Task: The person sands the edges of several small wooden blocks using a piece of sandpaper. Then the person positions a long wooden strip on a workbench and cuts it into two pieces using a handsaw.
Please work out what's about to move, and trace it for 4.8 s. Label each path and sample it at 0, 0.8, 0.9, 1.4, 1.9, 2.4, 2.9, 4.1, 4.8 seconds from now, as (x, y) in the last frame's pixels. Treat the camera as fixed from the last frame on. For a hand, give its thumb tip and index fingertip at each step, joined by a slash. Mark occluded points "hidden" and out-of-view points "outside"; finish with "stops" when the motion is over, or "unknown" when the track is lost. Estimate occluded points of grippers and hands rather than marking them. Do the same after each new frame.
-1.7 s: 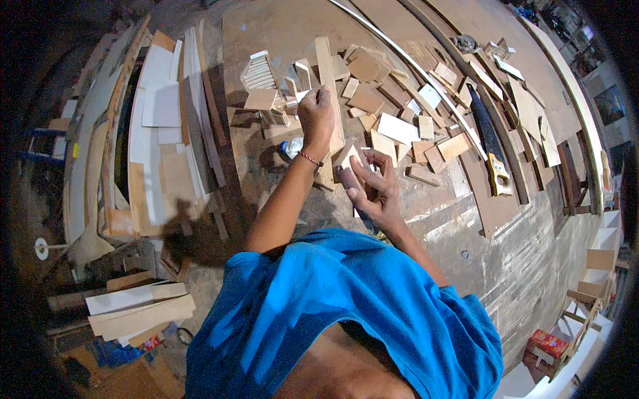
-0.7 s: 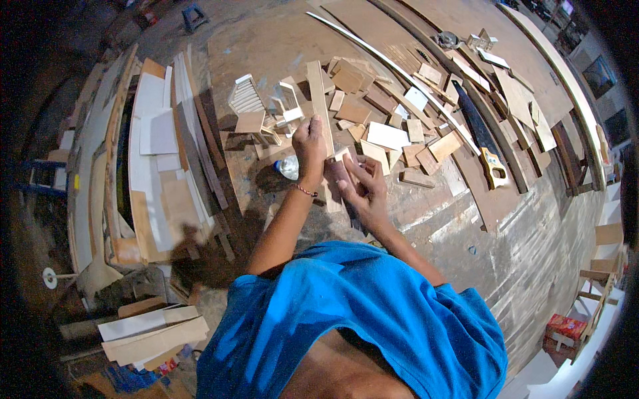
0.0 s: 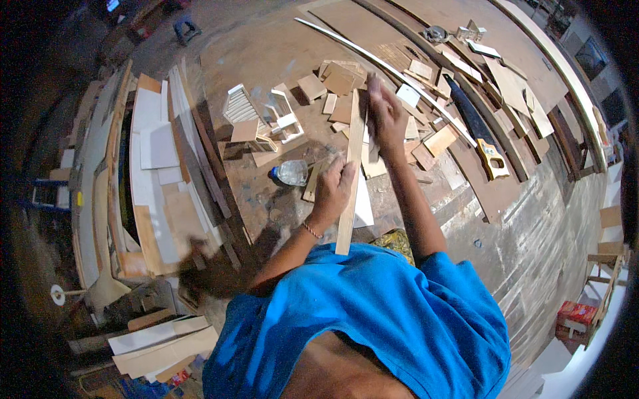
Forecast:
long flat pale wooden strip: (353, 170) (340, 162) (335, 155) (300, 132) (308, 147) (289, 175) (289, 170) (293, 153) (293, 152)
wooden block with dark sandpaper: (374, 118) (355, 130) (349, 139) (366, 190) (377, 190) stops
left hand: (353, 163)/(347, 171) (340, 149)/(336, 152) (334, 141)/(332, 145) (287, 115)/(295, 124) (309, 150)/(308, 151) (297, 177)/(296, 175) (254, 180)/(243, 181) (256, 169)/(253, 168) (261, 170)/(258, 167)
right hand: (375, 95)/(372, 87) (360, 112)/(349, 109) (354, 121)/(345, 115) (365, 175)/(354, 166) (369, 169)/(371, 153) (344, 177)/(343, 169) (344, 161)/(342, 159) (336, 134)/(336, 131) (336, 130)/(334, 127)

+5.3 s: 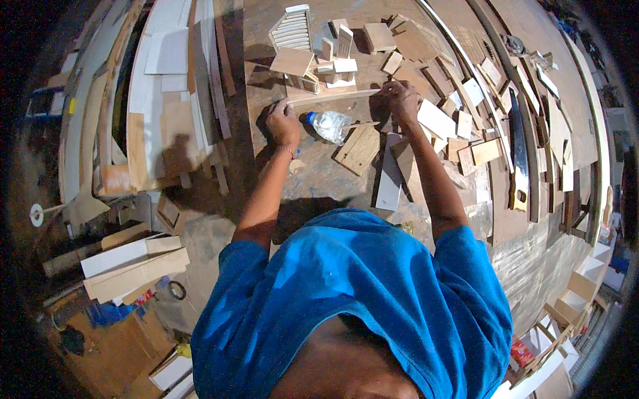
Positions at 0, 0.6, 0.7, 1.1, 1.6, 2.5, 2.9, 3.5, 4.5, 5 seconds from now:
long flat pale wooden strip: (333, 97) (332, 97) (328, 98) (322, 97) (323, 95) (379, 130) (403, 123) (421, 143) (416, 152) (338, 171)
left hand: (290, 106)/(286, 100) (289, 107)/(287, 101) (290, 107)/(288, 101) (290, 105)/(288, 98) (286, 104)/(283, 97) (388, 135)/(387, 142) (410, 132)/(411, 145) (423, 137)/(424, 145) (418, 152)/(420, 149) (339, 170)/(333, 166)
right hand: (389, 93)/(387, 86) (379, 92)/(380, 86) (377, 93)/(376, 87) (366, 97)/(366, 89) (371, 93)/(366, 87) (401, 148)/(401, 139) (415, 163)/(419, 147) (464, 120)/(472, 111) (459, 123)/(456, 118) (449, 126)/(454, 115)

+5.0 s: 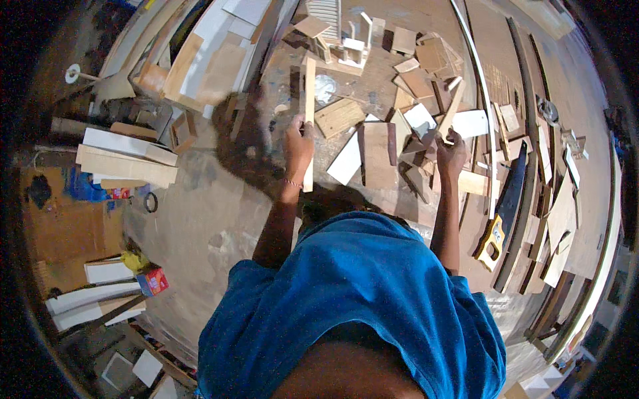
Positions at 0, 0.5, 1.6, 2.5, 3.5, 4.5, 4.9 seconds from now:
long flat pale wooden strip: (309, 124) (287, 93) (302, 85) (300, 80) (298, 79) (300, 109) (329, 136)
left hand: (308, 122)/(307, 119) (290, 92)/(287, 92) (305, 78)/(305, 76) (301, 77)/(303, 74) (304, 70)/(297, 70) (303, 105)/(303, 109) (325, 139)/(323, 143)
right hand: (436, 136)/(447, 130) (299, 147)/(301, 136) (289, 135)/(294, 128) (288, 133)/(293, 127) (291, 133)/(294, 128) (320, 112)/(321, 111) (358, 132)/(359, 129)

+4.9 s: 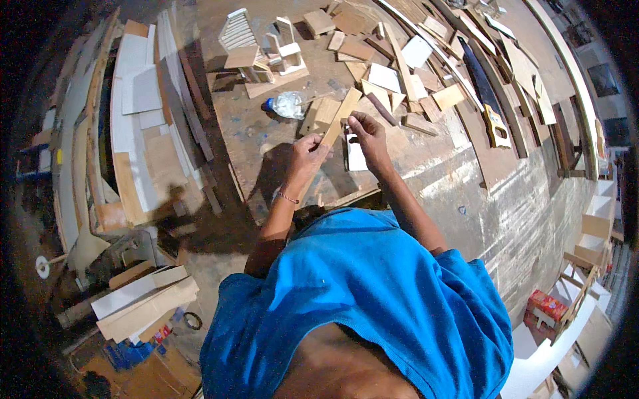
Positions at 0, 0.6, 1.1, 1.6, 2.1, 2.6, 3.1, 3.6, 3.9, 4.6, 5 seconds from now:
long flat pale wooden strip: (327, 140) (380, 148) (468, 160) (492, 166) (510, 153) (525, 147) (520, 146) stops
handsaw with yellow handle: (485, 95) (485, 95) (485, 95) (485, 95) (485, 95) (485, 95) (485, 95) (485, 95) (485, 95) (483, 102) (512, 131)
left hand: (327, 145)/(327, 150) (378, 152)/(378, 153) (464, 162)/(460, 158) (496, 171)/(492, 163) (513, 160)/(513, 151) (526, 150)/(526, 145) (523, 152)/(523, 146) (520, 151)/(520, 146) (523, 153)/(521, 147) (522, 151)/(521, 145) (522, 150)/(521, 142)
right hand: (349, 119)/(345, 117) (405, 132)/(399, 136) (489, 159)/(483, 161) (510, 185)/(505, 184) (521, 182)/(516, 181) (531, 172)/(528, 172) (527, 171)/(525, 173) (526, 169)/(524, 169) (530, 168)/(528, 172) (484, 144)/(485, 139) (508, 180)/(508, 176)

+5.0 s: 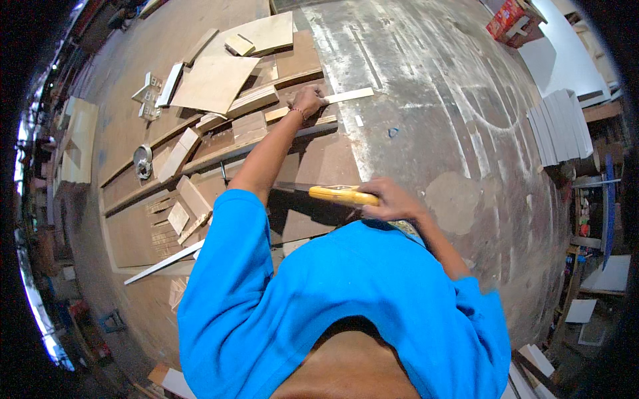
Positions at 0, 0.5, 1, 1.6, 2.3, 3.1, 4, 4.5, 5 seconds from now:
handsaw with yellow handle: (295, 188) (426, 196) (392, 133) (380, 139) (368, 135) (366, 133) (361, 134) (358, 131) (355, 126)
left hand: (329, 102)/(318, 97) (328, 102)/(319, 98) (328, 102)/(321, 98) (330, 104)/(323, 97) (331, 101)/(328, 94) stops
right hand: (363, 211)/(359, 195) (485, 222)/(487, 211) (420, 173)/(420, 176) (405, 177)/(405, 179) (387, 179)/(391, 182) (383, 181)/(388, 183) (377, 184)/(382, 181) (373, 180)/(378, 179) (369, 176)/(375, 176)

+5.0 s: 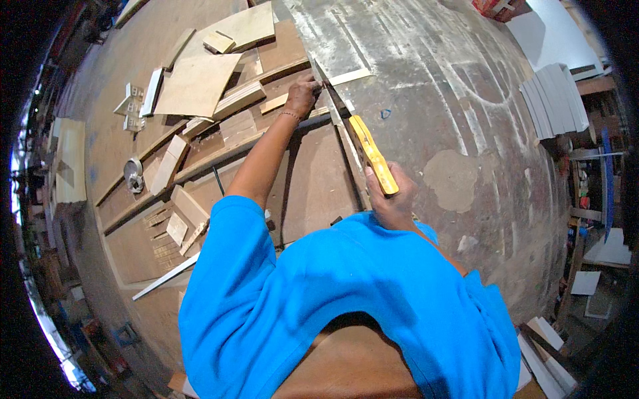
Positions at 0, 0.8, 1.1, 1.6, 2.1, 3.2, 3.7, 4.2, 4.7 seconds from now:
handsaw with yellow handle: (349, 120) (354, 112) (344, 103) (336, 99) (342, 100) (355, 103) (340, 94) (337, 92) (346, 104)
right hand: (369, 171)/(376, 170) (375, 159)/(378, 159) (365, 148)/(370, 150) (353, 139)/(358, 140) (357, 138)/(364, 144) (372, 147)/(377, 154) (357, 131)/(362, 138) (353, 128)/(358, 136) (361, 144)/(366, 147)

